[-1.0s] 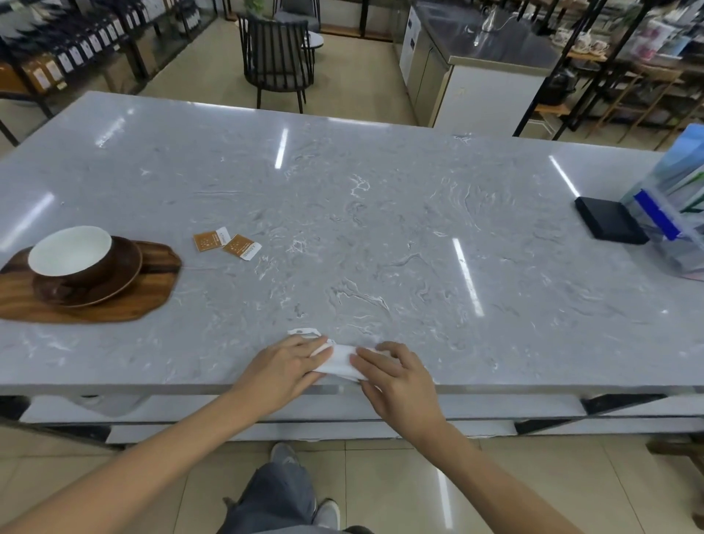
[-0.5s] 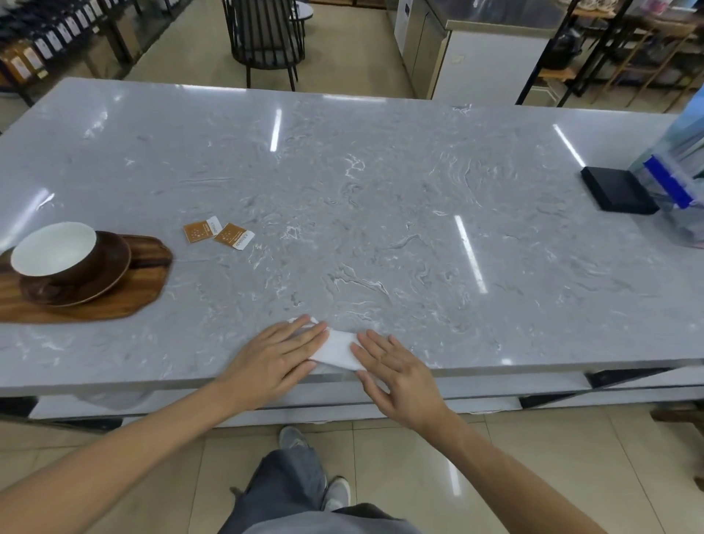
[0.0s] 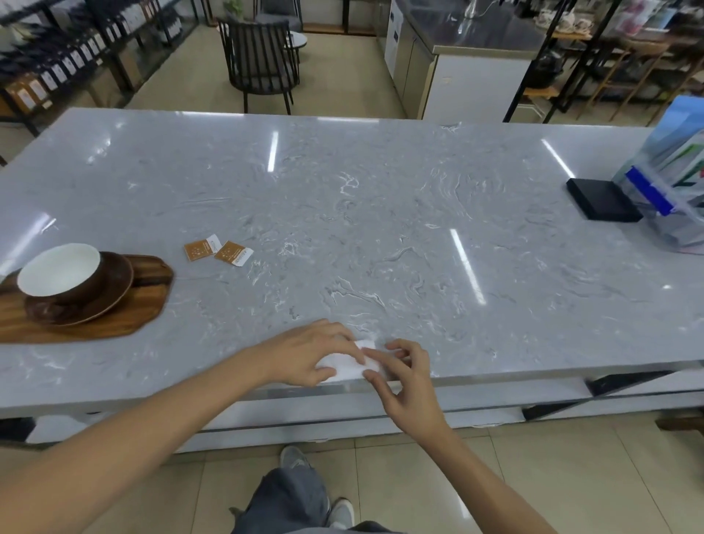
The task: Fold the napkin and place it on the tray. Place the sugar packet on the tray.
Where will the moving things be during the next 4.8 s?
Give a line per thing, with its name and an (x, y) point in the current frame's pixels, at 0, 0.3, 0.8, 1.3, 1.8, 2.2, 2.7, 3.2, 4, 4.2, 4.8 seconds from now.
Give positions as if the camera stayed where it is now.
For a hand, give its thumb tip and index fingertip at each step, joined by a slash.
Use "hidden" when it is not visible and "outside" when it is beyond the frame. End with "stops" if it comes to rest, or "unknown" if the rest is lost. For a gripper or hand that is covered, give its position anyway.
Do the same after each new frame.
white folded napkin: (348, 363) (351, 368) (332, 358) (213, 367) (52, 360) (8, 319) (38, 303) (37, 297) (31, 295) (15, 291) (14, 290)
left hand: (332, 370)/(362, 359) (358, 389)/(387, 361) (336, 344)/(340, 318) (184, 353)/(187, 333) outside/(8, 322) outside outside/(24, 272) outside/(39, 266) outside/(37, 264) outside/(19, 237) (104, 199)/(118, 176)
right hand: (366, 373)/(366, 352) (383, 374)/(391, 362) (339, 380)/(354, 351) (225, 376)/(215, 372) (38, 386)/(22, 365) outside outside/(4, 316) outside/(5, 313) outside outside (171, 226)/(181, 217)

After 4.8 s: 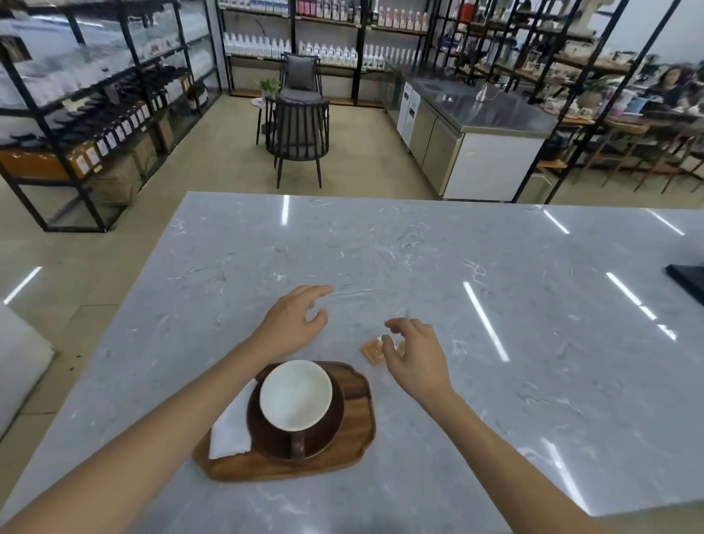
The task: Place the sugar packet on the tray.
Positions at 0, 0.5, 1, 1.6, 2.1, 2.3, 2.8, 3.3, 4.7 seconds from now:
orange and white sugar packet: (376, 349) (374, 349) (378, 336) (381, 322) (395, 335) (400, 338) (400, 374) (373, 413) (355, 414)
orange and white sugar packet: (401, 348) (401, 348) (401, 348) (411, 355) (425, 343) (420, 345) (417, 371) (388, 414) (361, 410)
left hand: (325, 313)/(331, 288) (357, 335)/(359, 322) (379, 334)/(378, 332) (382, 321)/(382, 318) (395, 332)/(397, 328) (397, 338)/(408, 336) (406, 389)/(401, 370) (380, 437)/(373, 415) (372, 464)/(355, 438)
right hand: (386, 339)/(388, 327) (372, 344)/(385, 323) (388, 320)/(391, 307) (407, 363)/(411, 348) (422, 352)/(417, 335) (423, 353)/(426, 318) (420, 363)/(412, 354) (386, 403)/(383, 400) (359, 396)/(353, 386)

